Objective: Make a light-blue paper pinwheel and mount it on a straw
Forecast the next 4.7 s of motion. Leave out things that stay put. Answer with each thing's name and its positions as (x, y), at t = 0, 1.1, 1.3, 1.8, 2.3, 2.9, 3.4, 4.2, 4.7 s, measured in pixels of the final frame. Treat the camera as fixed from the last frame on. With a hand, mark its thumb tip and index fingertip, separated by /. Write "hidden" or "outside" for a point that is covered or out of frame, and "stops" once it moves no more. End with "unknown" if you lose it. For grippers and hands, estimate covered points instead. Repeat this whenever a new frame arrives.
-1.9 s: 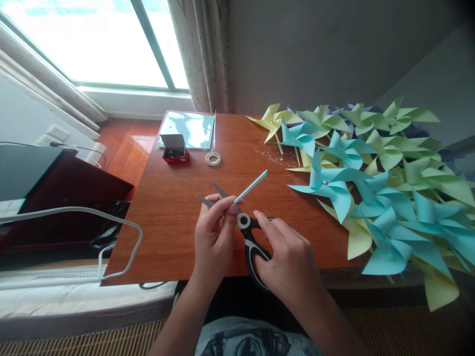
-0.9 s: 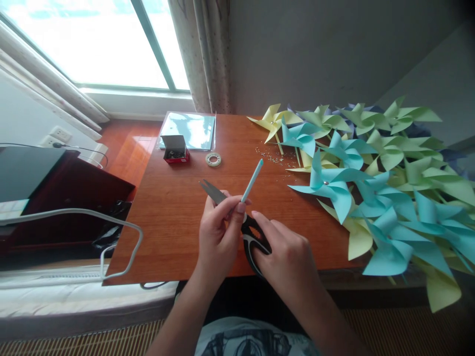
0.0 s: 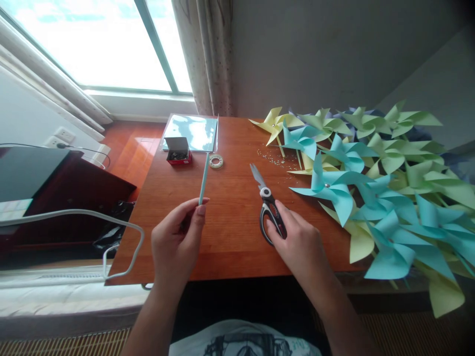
black-handled scissors: (266, 198) (281, 202) stops
longer light-blue straw: (203, 187) (255, 209) (249, 220) (232, 211) (241, 211) (224, 193) (210, 182) (200, 183) (201, 183)
left hand: (206, 209)/(207, 202) (240, 224)/(242, 227) (241, 225)/(244, 228) (230, 205)/(225, 185) (240, 207)/(237, 192) (225, 198)/(232, 190) (209, 180)/(212, 175) (206, 182)/(208, 178) (206, 182)/(208, 177)
right hand: (271, 221)/(274, 203) (281, 220)/(267, 207) (264, 218)/(254, 214) (236, 224)/(230, 223) (238, 224)/(234, 223) (270, 222)/(266, 213) (294, 226)/(293, 211) (293, 223)/(291, 211) (292, 220)/(292, 209)

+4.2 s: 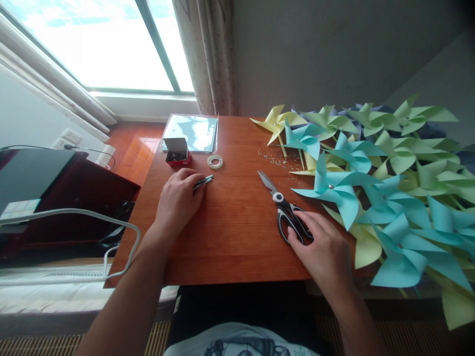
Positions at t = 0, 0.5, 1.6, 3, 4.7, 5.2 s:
black-handled scissors: (281, 204) (281, 202) (277, 188) stops
longer light-blue straw: (200, 184) (201, 184) (202, 184) (192, 190) stops
light-blue square paper sheet: hidden hidden hidden hidden (205, 135) (220, 131)
left hand: (205, 183)/(207, 179) (205, 183)/(207, 178) (206, 184)/(208, 179) (169, 113)/(173, 129) (166, 134)/(164, 133) (166, 133)/(164, 131)
right hand: (294, 226)/(293, 213) (294, 223)/(293, 211) (243, 183)/(237, 182) (206, 132)/(207, 129) (220, 140)/(222, 135) (238, 128)/(238, 120)

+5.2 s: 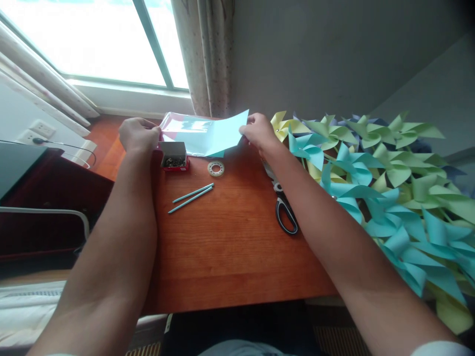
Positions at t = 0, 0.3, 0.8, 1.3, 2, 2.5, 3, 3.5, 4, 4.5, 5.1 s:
light-blue square paper sheet: (222, 135) (253, 165) (259, 272) (251, 276) (253, 272) (255, 258) (252, 254) (247, 249) (246, 249) (261, 269) (265, 278)
left hand: (161, 134)/(159, 131) (147, 104)/(141, 104) (255, 235)/(256, 223) (244, 283)/(255, 267) (244, 269)/(258, 262) (246, 268)/(260, 256) (242, 268)/(252, 242) (260, 302)/(262, 266) (260, 301)/(261, 266) (248, 252)/(245, 233) (262, 254)/(261, 258)
right hand: (242, 133)/(241, 125) (275, 164)/(270, 150) (282, 281)/(272, 273) (292, 302)/(276, 294) (275, 318)/(261, 311) (269, 281)/(260, 277) (263, 247)/(256, 233) (256, 236)/(247, 225) (251, 232)/(244, 211) (264, 246)/(259, 245) (269, 249)/(267, 254)

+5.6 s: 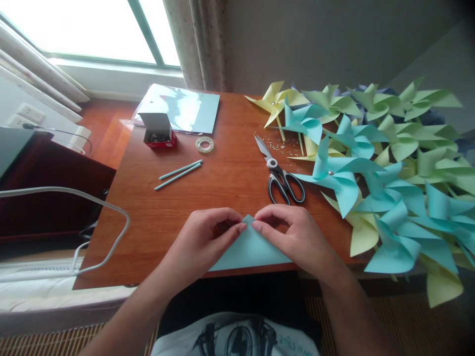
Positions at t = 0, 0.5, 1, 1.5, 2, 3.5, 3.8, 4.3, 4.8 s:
light-blue square paper sheet: (249, 248) (250, 248) (249, 250) (248, 251) (233, 224) (228, 216) stops
left hand: (248, 228)/(247, 232) (248, 227)/(247, 233) (246, 227)/(246, 232) (244, 226)/(244, 232) (226, 204)/(225, 206) (240, 241)/(239, 218) (240, 243)/(240, 219) (258, 271)/(241, 227) (258, 297)/(261, 236)
right hand: (253, 223)/(252, 228) (253, 223)/(253, 231) (253, 223)/(251, 230) (251, 224)/(249, 228) (233, 198)/(230, 202) (232, 195)/(231, 200) stops

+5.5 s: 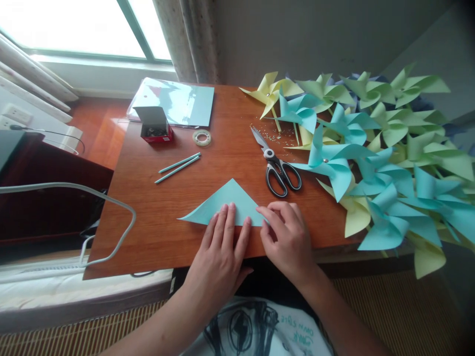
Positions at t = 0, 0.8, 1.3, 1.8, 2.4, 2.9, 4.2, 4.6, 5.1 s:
light-blue square paper sheet: (231, 206) (232, 208) (233, 208) (235, 208) (239, 223) (233, 230) (237, 226) (235, 213) (235, 207)
left hand: (254, 268)/(251, 219) (233, 268)/(228, 224) (200, 266)/(177, 221) (247, 277)/(237, 232) (218, 259)/(228, 240) (220, 270)/(234, 269) (213, 250)/(230, 236) (213, 233)/(223, 222) (216, 214)/(218, 194)
right hand: (269, 221)/(258, 210) (260, 253)/(254, 227) (260, 251)/(255, 229) (266, 228)/(262, 208) (267, 255)/(255, 256) (255, 251)/(242, 239) (262, 248)/(247, 233) (266, 223)/(253, 215) (261, 208)/(248, 196)

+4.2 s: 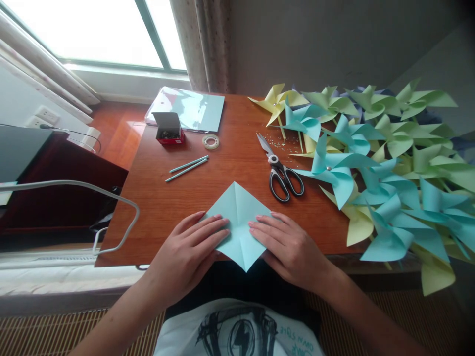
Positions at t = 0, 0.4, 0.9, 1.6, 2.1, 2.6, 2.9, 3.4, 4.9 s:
light-blue square paper sheet: (239, 226) (237, 213) (237, 207) (234, 203) (232, 205) (233, 208) (234, 209) (240, 217) (238, 220)
left hand: (215, 248)/(231, 236) (216, 231)/(226, 221) (220, 213)/(223, 194) (246, 236)/(246, 211) (246, 239)/(245, 214) (247, 240)/(246, 213) (248, 240)/(248, 214) (234, 206)/(234, 208) (233, 205)/(235, 209)
right hand: (262, 249)/(248, 233) (267, 225)/(255, 216) (262, 210)/(251, 198) (257, 207)/(247, 202) (233, 186)/(224, 186) (238, 186)/(230, 187) (240, 189)/(227, 184) (239, 200)/(232, 194) (240, 197)/(239, 200)

